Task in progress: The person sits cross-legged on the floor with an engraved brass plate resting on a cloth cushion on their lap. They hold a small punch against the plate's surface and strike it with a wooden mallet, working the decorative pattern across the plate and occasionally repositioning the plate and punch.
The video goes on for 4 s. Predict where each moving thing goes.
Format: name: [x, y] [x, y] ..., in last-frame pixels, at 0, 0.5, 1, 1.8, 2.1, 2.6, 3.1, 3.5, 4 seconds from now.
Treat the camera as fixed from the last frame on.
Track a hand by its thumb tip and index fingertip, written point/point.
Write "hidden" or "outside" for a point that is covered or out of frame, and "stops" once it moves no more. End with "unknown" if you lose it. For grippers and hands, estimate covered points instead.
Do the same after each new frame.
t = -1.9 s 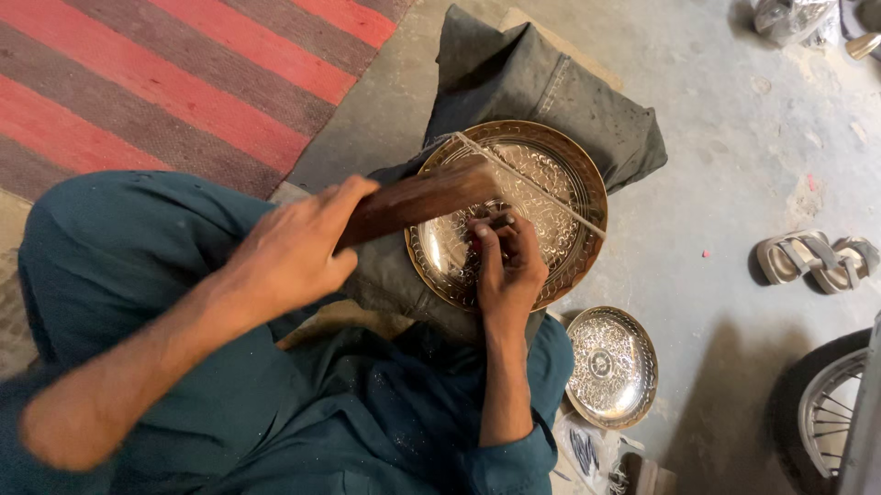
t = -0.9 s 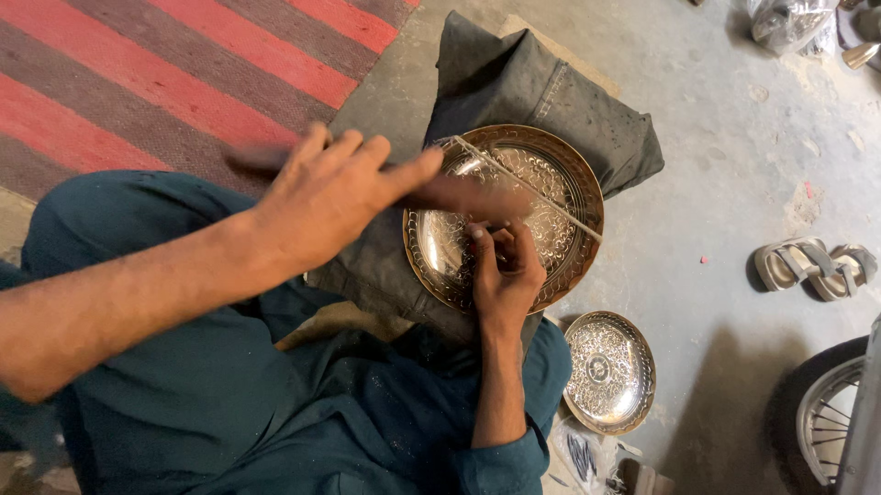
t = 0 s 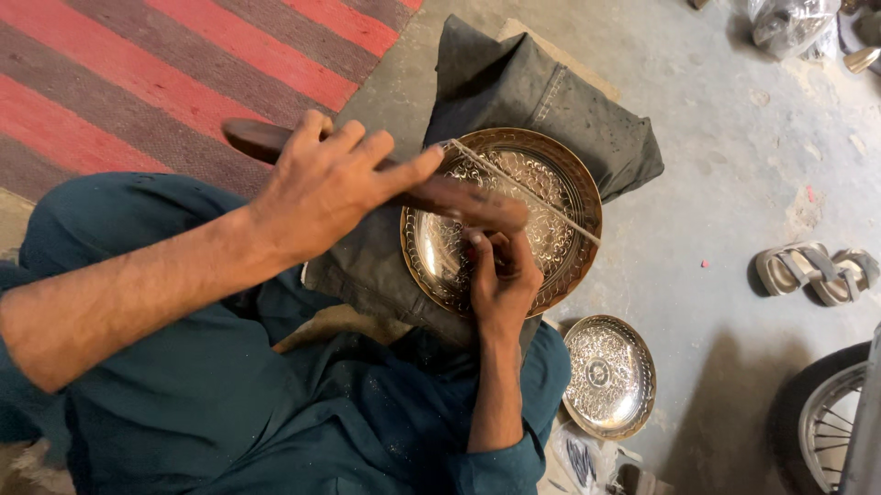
wooden mallet stick: [379, 175] [391, 174] [377, 171] [405, 165] [400, 169] [366, 237] [355, 219] [348, 210] [368, 197]
small metal punch with red wrap: [487, 238] [488, 232] [488, 236] [492, 231] [488, 229] [469, 226] stops
left hand: [380, 175]/[437, 151] [370, 169]/[433, 138] [359, 164]/[426, 143] [397, 157]/[463, 137] [386, 169]/[446, 131] [336, 291]/[355, 217] [325, 256]/[353, 183] [336, 211]/[389, 165] [344, 223]/[385, 160]
right hand: [479, 236]/[486, 218] [481, 237]/[487, 218] [479, 235]/[487, 222] [482, 232]/[487, 224] [480, 234]/[486, 217] [464, 236]/[466, 212] stops

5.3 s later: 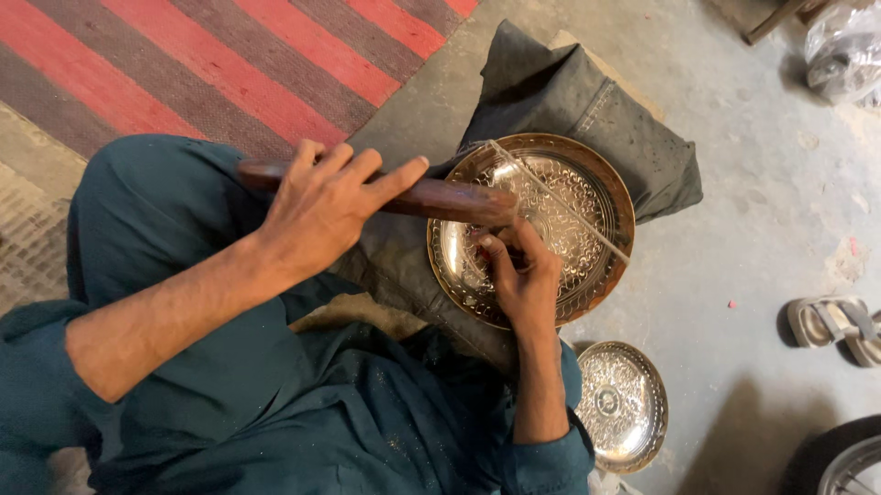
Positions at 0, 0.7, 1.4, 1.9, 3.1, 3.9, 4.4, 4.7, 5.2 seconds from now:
wooden mallet stick: [383, 193] [402, 177] [393, 176] [361, 190] [370, 213] [365, 214] [363, 213] [378, 198] [362, 212]
small metal punch with red wrap: [496, 237] [494, 228] [499, 227] [518, 234] [482, 236] stops
left hand: [358, 186]/[421, 157] [371, 201]/[416, 142] [378, 165]/[438, 147] [350, 194]/[405, 151] [359, 249]/[386, 179] [351, 218]/[401, 178] [350, 216]/[397, 173] [364, 233]/[388, 159] [348, 215]/[398, 174]
right hand: [484, 238]/[487, 224] [487, 237]/[491, 217] [487, 232]/[495, 229] [518, 220]/[517, 212] [476, 240]/[483, 214] [480, 245]/[481, 224] [479, 244]/[483, 222] [481, 242]/[483, 219] [480, 242]/[480, 226]

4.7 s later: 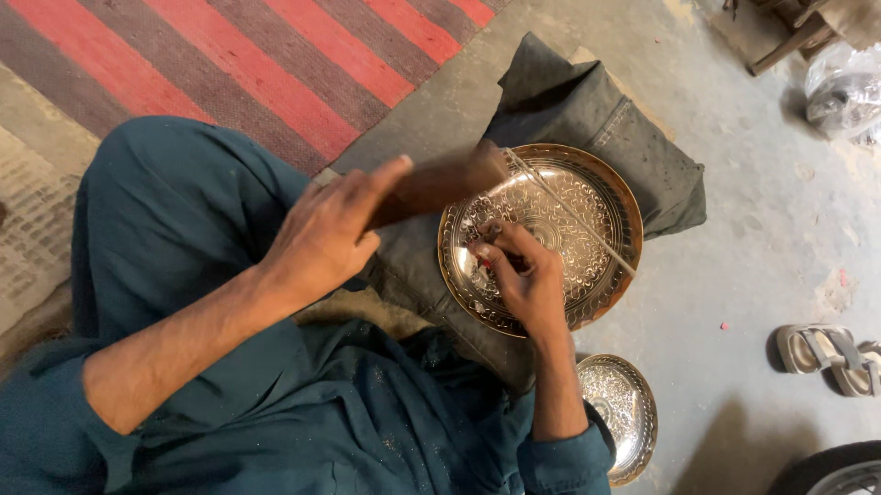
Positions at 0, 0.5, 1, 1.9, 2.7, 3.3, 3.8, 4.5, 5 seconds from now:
wooden mallet stick: [392, 197] [373, 210] [395, 189] [348, 288] [314, 338] [314, 338] [326, 334] [376, 259] [423, 190]
small metal punch with red wrap: [489, 241] [491, 244] [490, 234] [661, 296] hidden hidden hidden [511, 236] [513, 239]
large engraved brass plate: [540, 239] [540, 239] [540, 239] [540, 239] [517, 239] [516, 241] [508, 251] [532, 239] [532, 239]
left hand: [373, 230]/[405, 159] [358, 211]/[412, 174] [376, 228]/[404, 144] [323, 348]/[327, 272] [428, 245]/[414, 237] [475, 165]/[477, 153] [322, 366]/[320, 304] [362, 304]/[365, 244] [382, 220]/[430, 159]
right hand: [487, 248]/[490, 225] [486, 248]/[487, 232] [486, 242]/[492, 221] [712, 301]/[729, 302] [571, 284]/[596, 276] [576, 278]/[578, 273] [598, 300]/[611, 297] [506, 237]/[517, 220] [506, 240]/[524, 221]

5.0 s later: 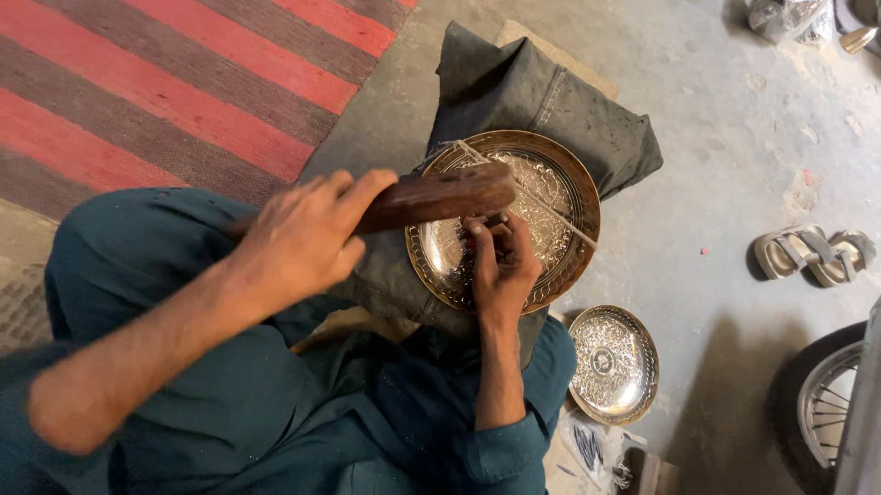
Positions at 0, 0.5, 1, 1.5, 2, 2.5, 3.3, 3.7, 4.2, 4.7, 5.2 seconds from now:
wooden mallet stick: [385, 208] [375, 169] [398, 176] [372, 170] [406, 167] [380, 165] [390, 171] [411, 167] [406, 153] [371, 220] [360, 236]
left hand: [355, 238]/[386, 172] [365, 176]/[428, 135] [379, 178]/[440, 142] [386, 172]/[440, 144] [377, 166]/[437, 135] [378, 165]/[439, 139] [365, 191]/[423, 137] [385, 186]/[450, 127] [405, 153]/[465, 131] [344, 263]/[367, 191] [340, 276]/[358, 197]
right hand: [479, 226]/[492, 204] [475, 223]/[489, 204] [478, 224]/[488, 212] [476, 224]/[487, 211] [479, 225]/[488, 211] [480, 226]/[484, 214] [485, 226]/[501, 204] [482, 225]/[498, 209] [481, 226]/[488, 213] [482, 227]/[484, 209] [465, 225]/[471, 203]

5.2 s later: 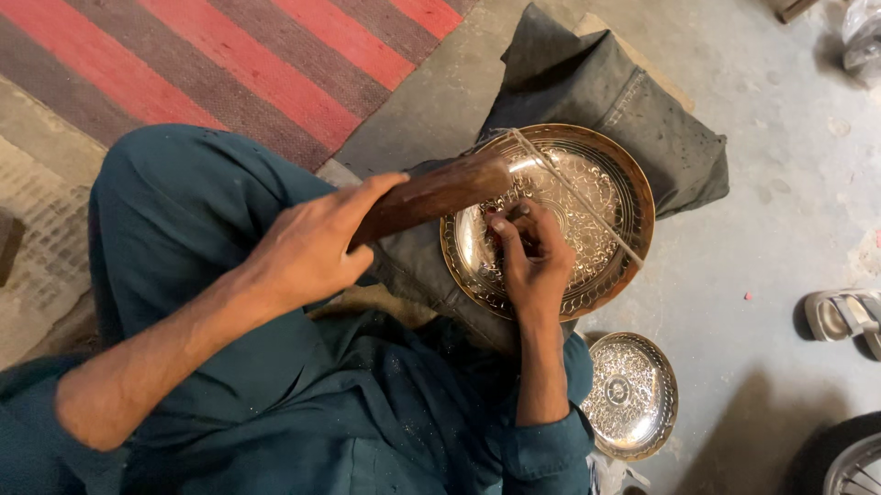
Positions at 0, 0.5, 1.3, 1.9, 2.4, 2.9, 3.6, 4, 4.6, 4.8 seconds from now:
wooden mallet stick: [392, 212] [392, 180] [388, 171] [392, 170] [417, 165] [395, 167] [415, 150] [373, 165] [385, 231] [373, 210]
small metal punch with red wrap: [507, 216] [508, 219] [509, 215] [509, 215] [509, 213] [509, 218] [511, 211] [524, 220] [491, 221] [490, 220]
left hand: [365, 250]/[397, 173] [380, 191]/[437, 135] [379, 172]/[435, 136] [381, 171]/[438, 132] [387, 178]/[442, 125] [382, 171]/[442, 129] [387, 153]/[454, 122] [371, 179]/[424, 129] [364, 276]/[381, 198] [355, 242]/[384, 170]
right hand: [501, 221]/[512, 200] [499, 219]/[511, 206] [500, 219]/[512, 202] [502, 220]/[509, 205] [502, 220]/[507, 204] [502, 221]/[510, 199] [502, 217]/[506, 211] [528, 210]/[530, 197] [486, 226]/[489, 199] [487, 226]/[491, 199]

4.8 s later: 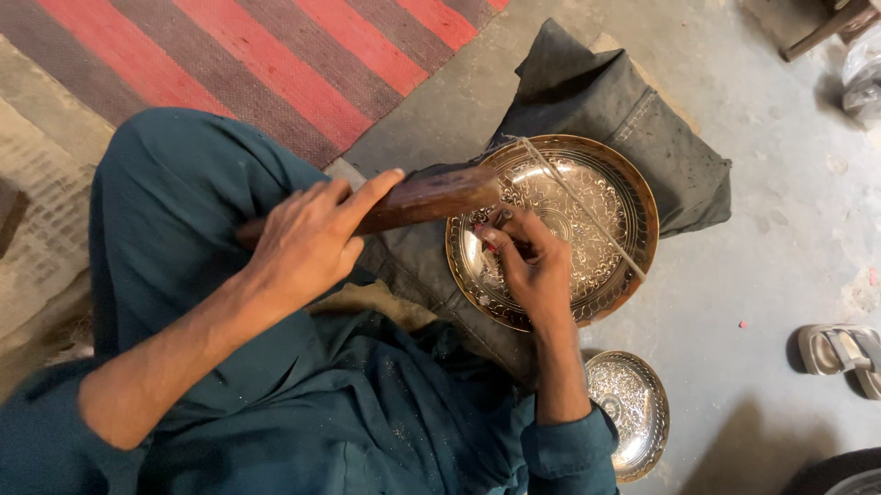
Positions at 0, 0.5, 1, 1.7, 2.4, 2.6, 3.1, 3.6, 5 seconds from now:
wooden mallet stick: [379, 209] [381, 200] [393, 193] [378, 197] [393, 184] [381, 196] [400, 176] [380, 199] [334, 326]
small metal punch with red wrap: [494, 228] [494, 230] [494, 226] [496, 230] [496, 225] [499, 227] [494, 220] [563, 238] hidden
left hand: [358, 240]/[394, 170] [374, 217]/[413, 157] [368, 202]/[419, 162] [373, 205]/[415, 154] [377, 207]/[410, 142] [375, 215]/[417, 156] [370, 202]/[418, 157] [357, 248]/[367, 178] [501, 151]/[497, 145]
right hand: [490, 234]/[496, 207] [491, 233]/[496, 212] [492, 236]/[495, 215] [492, 236]/[496, 212] [493, 233]/[496, 214] [495, 228]/[495, 211] [489, 232]/[487, 213] [583, 224]/[590, 216] [586, 279]/[605, 268]

